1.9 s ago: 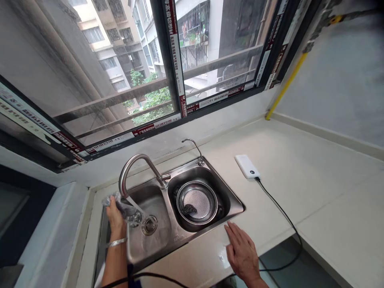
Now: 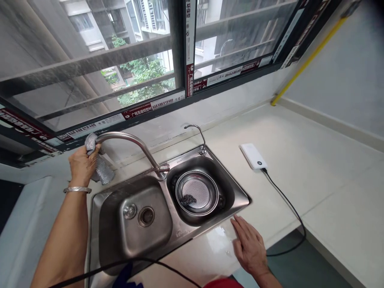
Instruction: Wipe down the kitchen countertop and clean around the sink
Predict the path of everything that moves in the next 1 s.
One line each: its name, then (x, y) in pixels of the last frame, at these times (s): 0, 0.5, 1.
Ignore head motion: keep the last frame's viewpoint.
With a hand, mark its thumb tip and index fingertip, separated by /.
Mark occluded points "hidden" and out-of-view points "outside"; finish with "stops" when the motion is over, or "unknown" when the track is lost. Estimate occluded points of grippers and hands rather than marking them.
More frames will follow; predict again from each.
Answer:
grey cleaning cloth: (101, 164) (103, 161) (98, 179)
left hand: (99, 148)/(96, 153) (101, 146)/(96, 147) (90, 174)/(91, 176)

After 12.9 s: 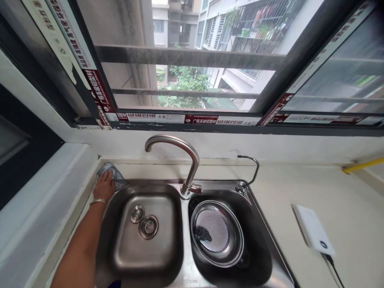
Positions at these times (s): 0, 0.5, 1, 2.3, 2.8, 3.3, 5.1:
grey cleaning cloth: (112, 174) (142, 168) (176, 171) hidden (254, 161) (242, 162) (201, 166)
left hand: (113, 180)/(111, 172) (142, 175)/(142, 167) (179, 179)/(182, 174) unknown

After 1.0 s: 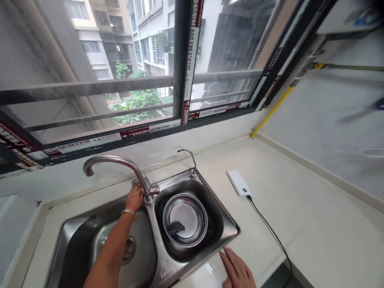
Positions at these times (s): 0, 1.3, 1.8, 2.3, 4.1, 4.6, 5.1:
grey cleaning cloth: (137, 185) hidden (198, 152) (191, 156) (158, 172) (179, 210) (186, 215)
right hand: (230, 278)/(221, 252) (245, 255)/(236, 235) unknown

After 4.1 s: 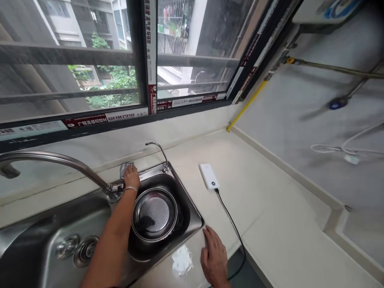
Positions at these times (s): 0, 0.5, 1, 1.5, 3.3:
grey cleaning cloth: (126, 169) (148, 209) (157, 211) (158, 222) (158, 222)
left hand: (135, 173)/(134, 167) (144, 199)/(146, 197) (154, 233)/(155, 219) unknown

